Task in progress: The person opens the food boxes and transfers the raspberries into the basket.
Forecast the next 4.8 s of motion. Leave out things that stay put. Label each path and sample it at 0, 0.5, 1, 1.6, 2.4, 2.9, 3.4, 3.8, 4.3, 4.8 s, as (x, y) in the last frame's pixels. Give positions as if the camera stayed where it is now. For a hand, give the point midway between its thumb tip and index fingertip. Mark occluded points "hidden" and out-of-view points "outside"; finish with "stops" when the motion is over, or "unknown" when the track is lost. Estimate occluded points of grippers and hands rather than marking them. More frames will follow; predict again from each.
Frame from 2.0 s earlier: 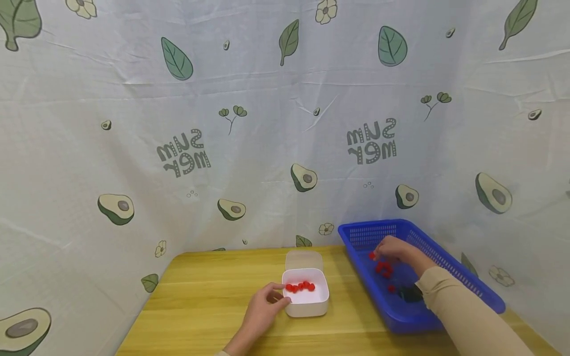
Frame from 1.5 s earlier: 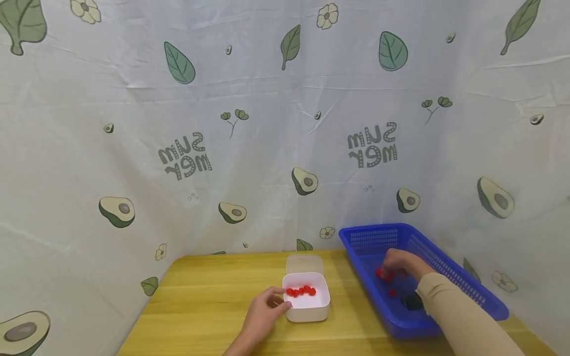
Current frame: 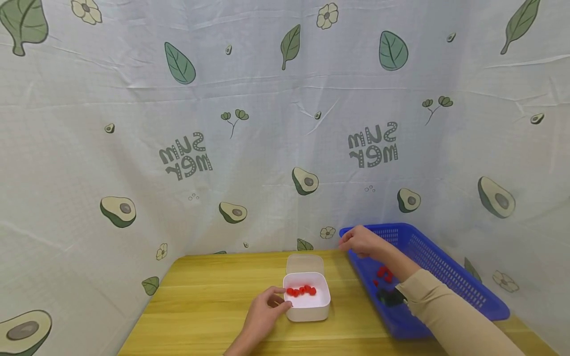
right hand: (349, 251) (333, 261) (316, 275) (304, 298) unknown

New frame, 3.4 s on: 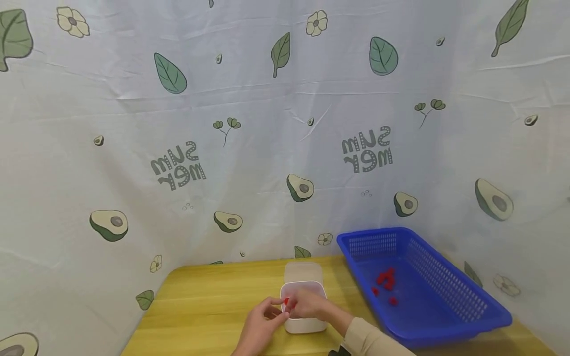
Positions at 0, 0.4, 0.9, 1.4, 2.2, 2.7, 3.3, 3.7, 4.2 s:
red raspberry: hidden hidden (286, 306) (288, 299) (293, 276) (305, 262) (330, 250) (350, 249) (371, 264)
right hand: (297, 319) (297, 319) (298, 313) (300, 304) (304, 282) (317, 266) (342, 255) (363, 255) (388, 269)

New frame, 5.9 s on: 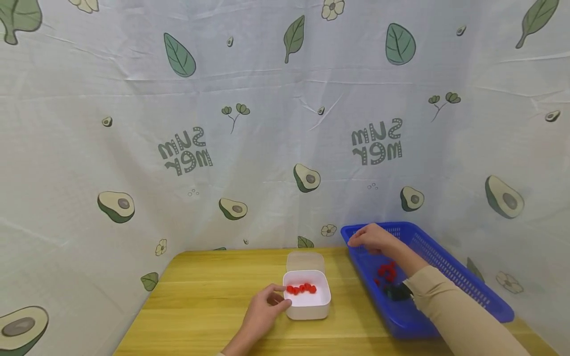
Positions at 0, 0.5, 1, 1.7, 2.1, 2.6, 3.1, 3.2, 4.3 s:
right hand: (360, 247) (336, 253) (321, 265) (304, 288) (300, 301) (300, 306) (302, 308) (302, 308) (315, 291)

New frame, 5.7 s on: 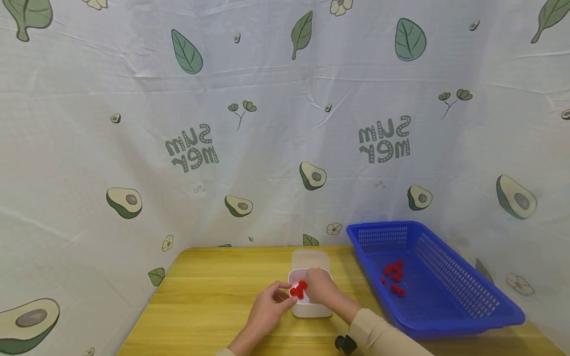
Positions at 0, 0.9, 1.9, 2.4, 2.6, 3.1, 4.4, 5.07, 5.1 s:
red raspberry: hidden hidden (312, 266) (343, 245) (356, 240) (380, 249) hidden hidden hidden
right hand: (317, 293) (315, 292) (323, 272) (354, 252) (368, 248) (395, 255) (389, 260) (360, 243) (358, 243)

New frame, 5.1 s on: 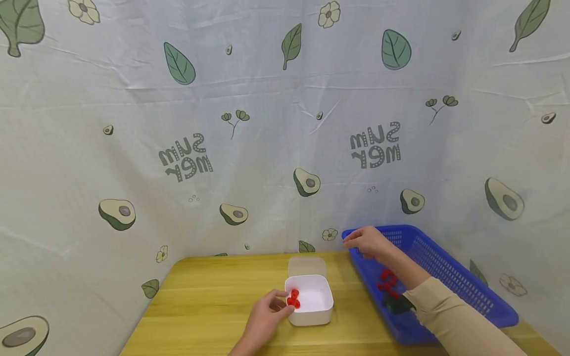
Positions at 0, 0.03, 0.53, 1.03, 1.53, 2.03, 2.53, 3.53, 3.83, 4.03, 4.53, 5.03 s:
red raspberry: hidden hidden hidden hidden hidden hidden hidden hidden hidden hidden (297, 298) (302, 284)
right hand: (355, 247) (353, 247) (334, 260) (317, 272) (308, 284) (304, 289) (304, 295) (305, 300) (305, 302) (307, 300) (308, 297) (314, 288)

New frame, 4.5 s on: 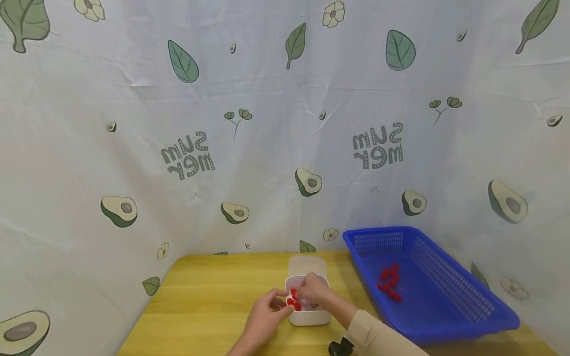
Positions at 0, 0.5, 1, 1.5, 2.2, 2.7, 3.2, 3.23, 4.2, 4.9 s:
red raspberry: (297, 298) (303, 284) (320, 267) (342, 249) (370, 250) (375, 259) (370, 271) (370, 271) (370, 271) hidden
right hand: (307, 297) (314, 288) (331, 270) (356, 254) (386, 254) (391, 263) (390, 266) (390, 265) (359, 245) (329, 263)

